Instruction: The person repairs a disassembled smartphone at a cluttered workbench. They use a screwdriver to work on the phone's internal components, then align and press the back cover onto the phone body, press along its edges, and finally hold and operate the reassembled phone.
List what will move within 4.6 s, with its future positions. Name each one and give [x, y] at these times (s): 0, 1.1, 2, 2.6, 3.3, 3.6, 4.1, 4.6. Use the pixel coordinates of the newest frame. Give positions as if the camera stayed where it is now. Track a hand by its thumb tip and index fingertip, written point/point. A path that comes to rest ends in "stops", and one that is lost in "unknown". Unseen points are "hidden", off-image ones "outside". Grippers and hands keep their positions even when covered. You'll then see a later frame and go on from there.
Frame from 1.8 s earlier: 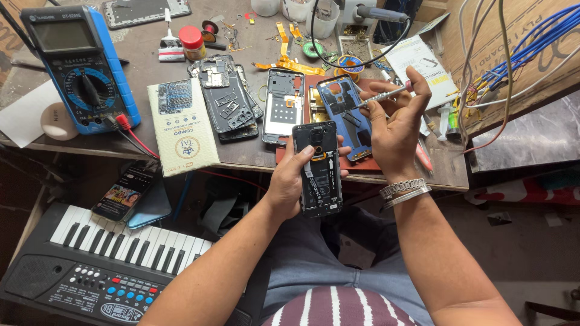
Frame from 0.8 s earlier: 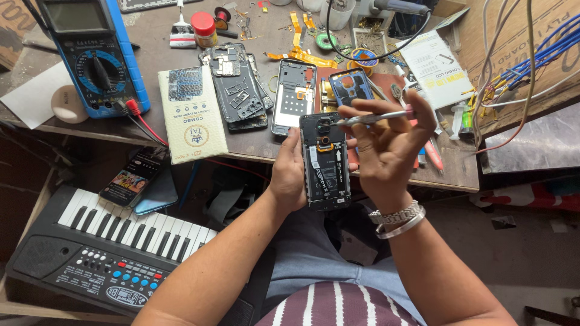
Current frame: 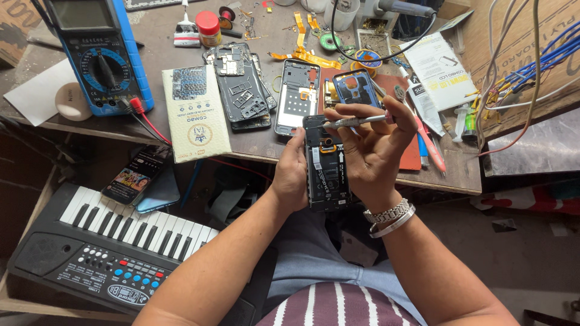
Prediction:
silver screwdriver with pink cap: [356, 121] [357, 125] [356, 125] [356, 129] [353, 128] [353, 129] [340, 127] [340, 119]
left hand: [301, 127]/[332, 126] [300, 126]/[338, 133] [299, 126]/[336, 127] [298, 127]/[335, 125] [301, 127]/[337, 126] [302, 128]/[336, 126] [303, 127]/[338, 125] [324, 155]/[329, 125]
right hand: [341, 130]/[385, 103] [342, 132]/[388, 106] [339, 133]/[382, 109] [340, 137]/[381, 110] [337, 137]/[375, 110] [338, 139]/[375, 112] [347, 129]/[352, 109] [330, 126]/[354, 96]

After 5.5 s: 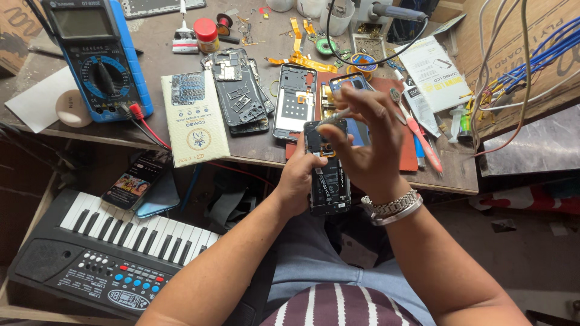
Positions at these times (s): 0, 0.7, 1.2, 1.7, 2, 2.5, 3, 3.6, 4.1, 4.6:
silver screwdriver with pink cap: [341, 115] [413, 131] [429, 116] [406, 132] [402, 131] [408, 130] [408, 130] [412, 128] [397, 122] [395, 119]
right hand: [324, 130]/[349, 95] [400, 135]/[457, 113] [414, 115]/[471, 100] [394, 137]/[435, 108] [389, 137]/[430, 104] [394, 135]/[438, 109] [397, 133]/[443, 108] [399, 130]/[450, 106] [377, 126]/[435, 104] [377, 123]/[435, 100]

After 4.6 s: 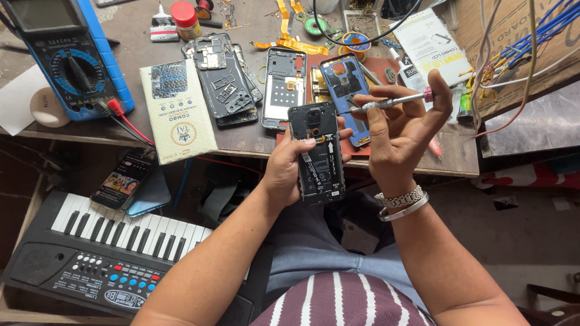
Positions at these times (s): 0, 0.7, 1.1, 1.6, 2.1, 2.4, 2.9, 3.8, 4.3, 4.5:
silver screwdriver with pink cap: [391, 102] [391, 102] [391, 102] [368, 107] [369, 100] [369, 99] [365, 109] [401, 130] stops
right hand: [372, 107]/[433, 80] [372, 106]/[431, 79] [373, 107]/[432, 81] [378, 110]/[386, 88] [364, 109]/[392, 77] [366, 106]/[393, 72] [371, 97]/[394, 81] [391, 136]/[442, 106] [388, 136]/[437, 107] [386, 137]/[434, 104]

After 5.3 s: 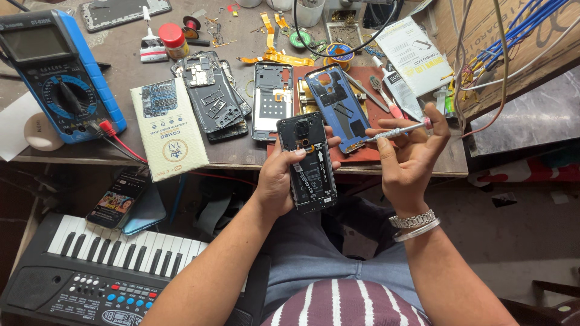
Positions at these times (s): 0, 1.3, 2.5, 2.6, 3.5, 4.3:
silver screwdriver with pink cap: [395, 132] [368, 109] [339, 105] [339, 105] [307, 114] [304, 113]
right hand: [382, 139]/[426, 110] [351, 116]/[411, 86] [324, 113]/[373, 78] [323, 113]/[372, 78] [291, 114]/[307, 102] [301, 99]/[312, 84]

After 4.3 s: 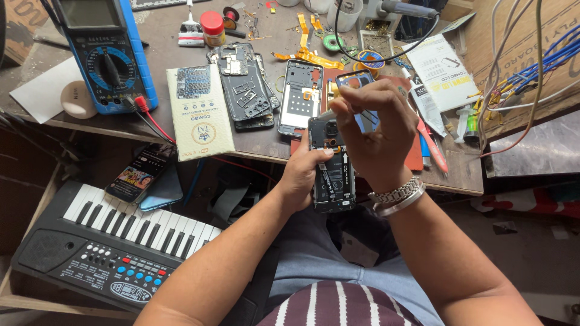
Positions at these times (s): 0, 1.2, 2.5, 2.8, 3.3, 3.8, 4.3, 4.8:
silver screwdriver with pink cap: [333, 112] [381, 126] [422, 140] [415, 141] [420, 139] [380, 143] [372, 144] [357, 150]
left hand: [330, 151]/[332, 122] [324, 145]/[342, 128] [327, 152]/[337, 125] [327, 152]/[337, 125] [329, 151]/[335, 124] [330, 153]/[334, 127] [330, 155]/[332, 129] [327, 156]/[332, 131]
right hand: [332, 98]/[346, 85] [377, 132]/[419, 95] [409, 146]/[452, 125] [406, 146]/[448, 120] [412, 143]/[458, 123] [370, 150]/[424, 124] [360, 152]/[408, 130] [348, 159]/[375, 138]

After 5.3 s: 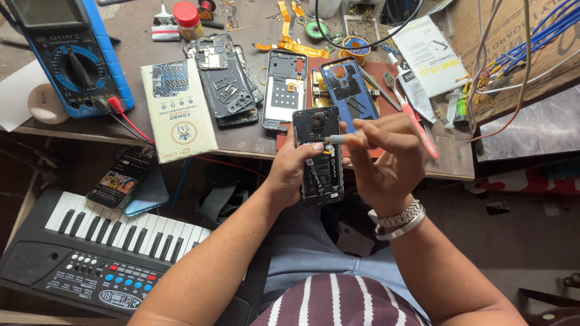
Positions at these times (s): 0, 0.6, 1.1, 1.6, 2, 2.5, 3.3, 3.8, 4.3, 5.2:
silver screwdriver with pink cap: [342, 139] [342, 137] [374, 127] [409, 142] [392, 111] [396, 111] [394, 115] [393, 117] [394, 107] hidden
right hand: [346, 136]/[370, 125] [344, 134]/[368, 124] [369, 131]/[420, 106] [413, 127]/[441, 111] [389, 122]/[395, 114] [390, 118]/[394, 110] [366, 106]/[381, 77] [392, 134]/[406, 113] [370, 135]/[376, 118] [371, 113]/[380, 100]

